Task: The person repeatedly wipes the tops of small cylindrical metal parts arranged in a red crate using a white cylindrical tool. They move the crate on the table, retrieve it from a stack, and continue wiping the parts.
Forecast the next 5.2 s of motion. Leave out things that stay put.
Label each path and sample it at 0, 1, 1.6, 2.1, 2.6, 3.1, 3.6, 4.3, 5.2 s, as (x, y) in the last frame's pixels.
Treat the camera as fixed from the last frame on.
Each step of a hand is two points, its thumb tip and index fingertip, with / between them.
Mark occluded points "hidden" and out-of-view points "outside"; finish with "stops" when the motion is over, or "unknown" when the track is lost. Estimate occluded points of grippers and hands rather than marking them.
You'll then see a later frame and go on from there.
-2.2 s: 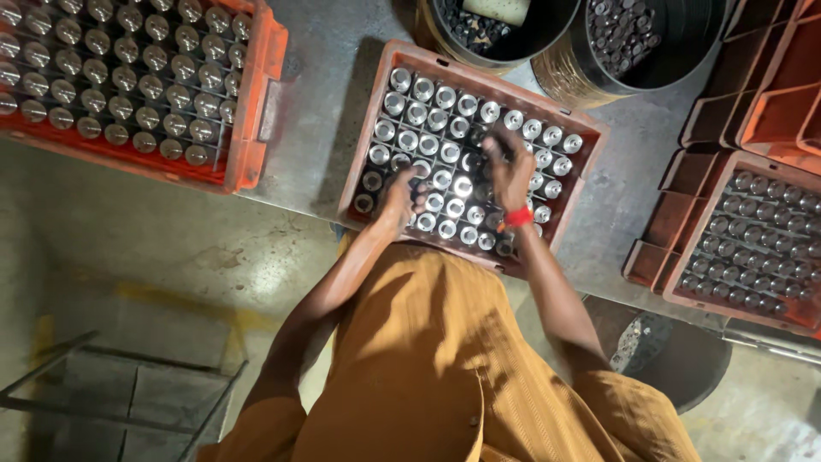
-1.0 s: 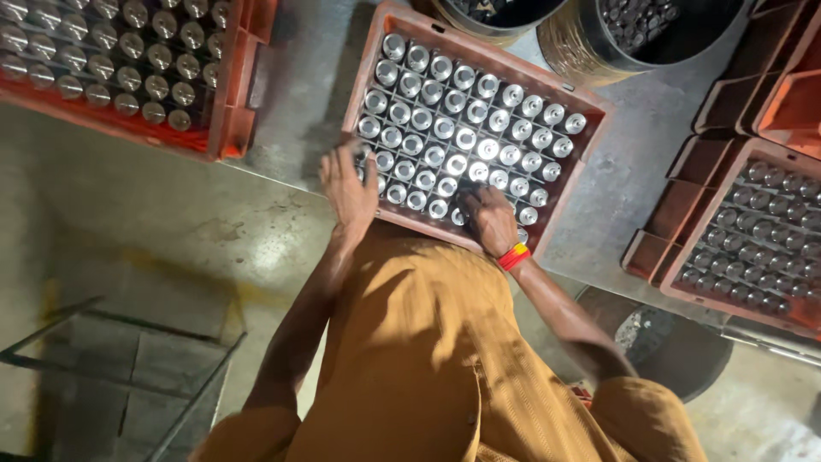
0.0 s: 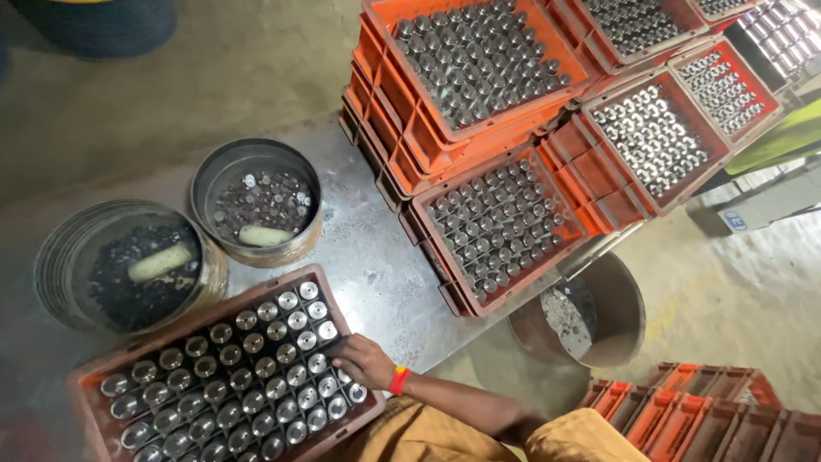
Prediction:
handful of small black discs: hidden hidden hidden hidden hidden hidden hidden (185, 306) (291, 413)
left hand: (130, 400)/(118, 410) (148, 444)/(136, 448) (162, 454)/(155, 458) unknown
right hand: (335, 363)/(329, 355) (357, 348)/(353, 331) (151, 282)/(146, 260) (158, 302)/(166, 269) (148, 299)/(165, 273) (158, 303)/(162, 291) (146, 276)/(149, 273) (164, 275)/(164, 286) (286, 364)/(283, 361)

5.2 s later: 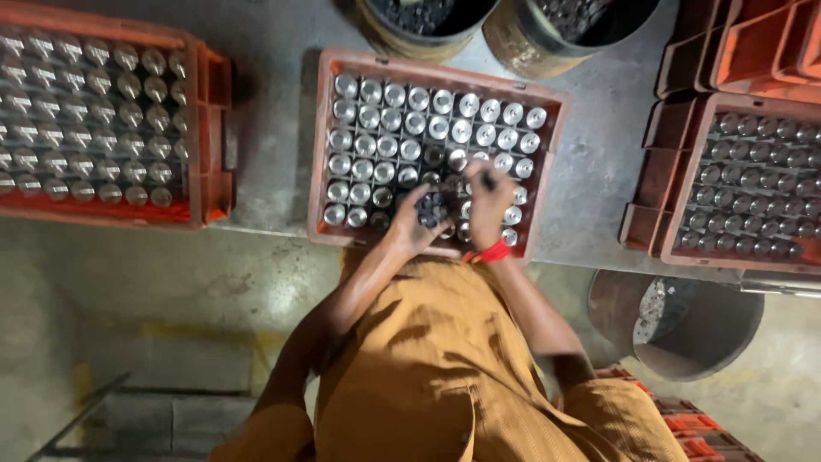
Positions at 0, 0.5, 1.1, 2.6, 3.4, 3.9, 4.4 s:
handful of small black discs: (431, 209) (401, 205) (388, 209) (389, 205) (395, 218) (396, 210) (390, 209)
left hand: (425, 186)/(441, 189) (397, 184)/(409, 186) (387, 191)/(404, 185) (387, 186)/(401, 183) (400, 196)/(412, 194) (402, 188)/(414, 187) (394, 186)/(407, 185)
right hand: (470, 168)/(469, 164) (457, 199)/(450, 187) (466, 190)/(492, 162) (482, 275)/(520, 266) (472, 221)/(491, 183) (477, 234)/(499, 172) (694, 246)/(672, 103)

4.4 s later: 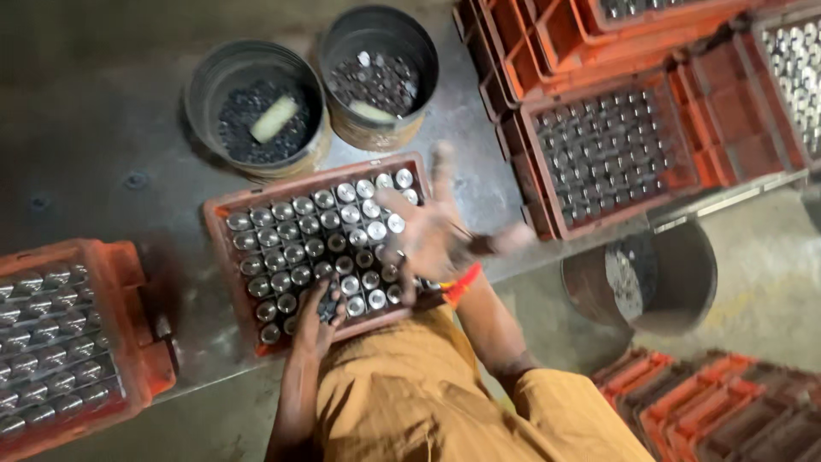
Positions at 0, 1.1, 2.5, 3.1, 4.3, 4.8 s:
handful of small black discs: (328, 305) (334, 308) (342, 288) (344, 297) (361, 299) (373, 297)
left hand: (323, 283)/(335, 277) (323, 290)/(336, 286) (338, 270)/(344, 256) (328, 280)/(342, 278) (346, 278)/(359, 276) (364, 277)/(377, 271)
right hand: (525, 224)/(439, 139) (379, 241)/(371, 231) (360, 234)/(358, 216) (355, 193)/(347, 186) (411, 278)/(398, 264) (394, 278)/(388, 264)

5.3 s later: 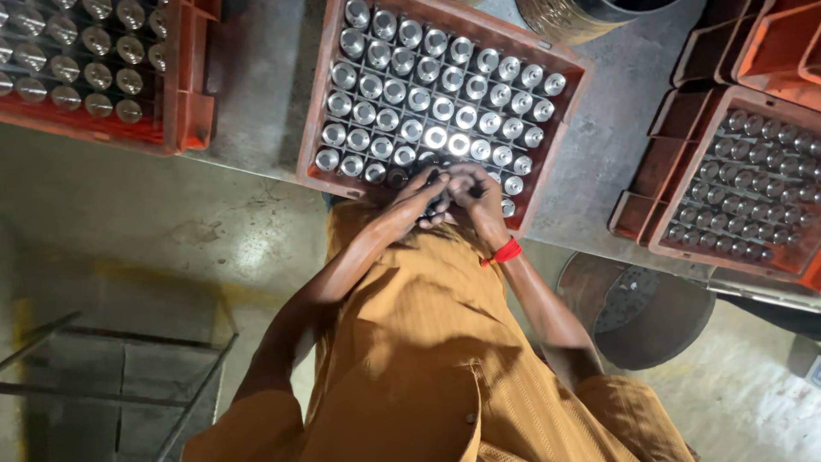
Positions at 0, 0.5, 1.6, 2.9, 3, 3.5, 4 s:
handful of small black discs: (436, 201) (413, 185) (417, 175) (426, 170) (427, 166) (398, 175) (424, 170)
left hand: (442, 176)/(449, 180) (416, 154)/(424, 166) (429, 153)/(436, 152) (429, 151)/(434, 144) (432, 156)/(430, 147) (397, 147)/(402, 145) (434, 159)/(436, 153)
right hand: (455, 183)/(455, 171) (479, 163)/(479, 145) (487, 139)/(484, 120) (458, 151)/(462, 140) (437, 169)/(436, 158) (507, 78)/(507, 64) (458, 154)/(458, 143)

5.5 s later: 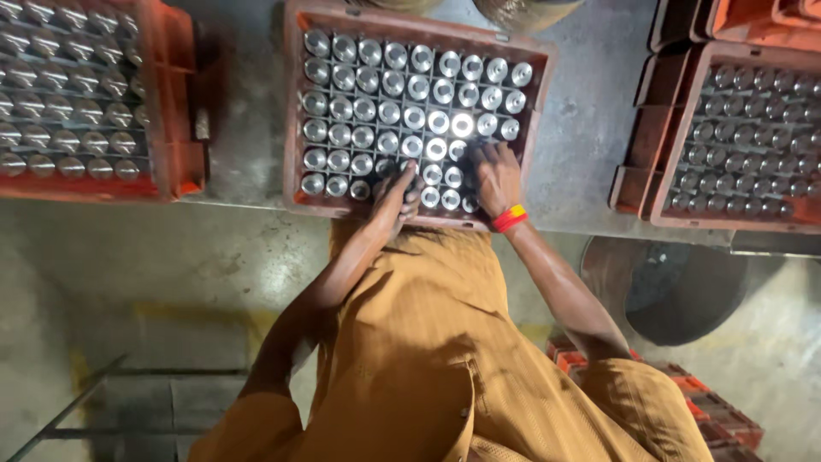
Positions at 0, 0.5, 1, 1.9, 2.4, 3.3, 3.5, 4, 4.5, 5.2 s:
handful of small black discs: (409, 193) (421, 185) (412, 193) (415, 169) (413, 181) (405, 192) (405, 180) hidden hidden hidden
left hand: (413, 168)/(420, 179) (427, 163)/(439, 166) (422, 173)/(434, 166) (430, 160)/(432, 155) (411, 165)/(412, 156) (412, 172)/(409, 162) (413, 158)/(415, 151) outside outside (425, 13)/(416, 5)
right hand: (481, 165)/(475, 147) (476, 152)/(476, 142) (481, 145)/(486, 120) (472, 140)/(480, 124) (505, 74)/(502, 62) (503, 202)/(504, 181) (491, 200)/(490, 179) (473, 189)/(473, 182) (500, 203)/(502, 192) (500, 239)/(502, 229)

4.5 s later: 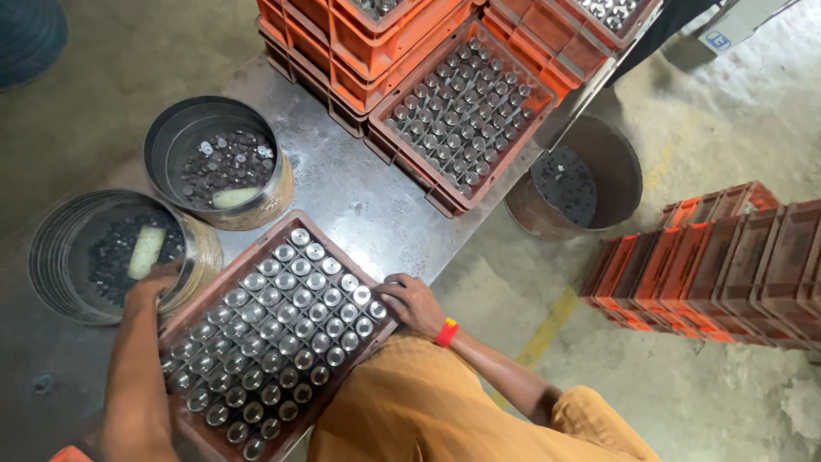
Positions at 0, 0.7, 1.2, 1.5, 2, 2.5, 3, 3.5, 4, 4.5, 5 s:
handful of small black discs: hidden hidden (148, 259) (133, 272) (121, 289) (326, 370) (309, 374) (314, 369) (315, 375) (330, 355) (335, 353)
left hand: (205, 259)/(197, 263) (221, 260)/(215, 259) (129, 217)/(143, 234) (111, 223)/(124, 241) (60, 266)/(102, 269) (316, 355)/(328, 369) (291, 352)/(306, 356) (302, 349)/(316, 349) (300, 354)/(316, 353) (318, 333)/(328, 328) (323, 336)/(333, 328)
right hand: (385, 298)/(378, 291) (413, 315)/(407, 308) (425, 307)/(418, 297) (415, 294)/(408, 285) (397, 301)/(391, 293) (322, 369)/(307, 355) (355, 301)/(344, 294) (363, 296)/(354, 286) (363, 285)/(346, 279) (348, 290)/(340, 271) (352, 267)/(345, 262)

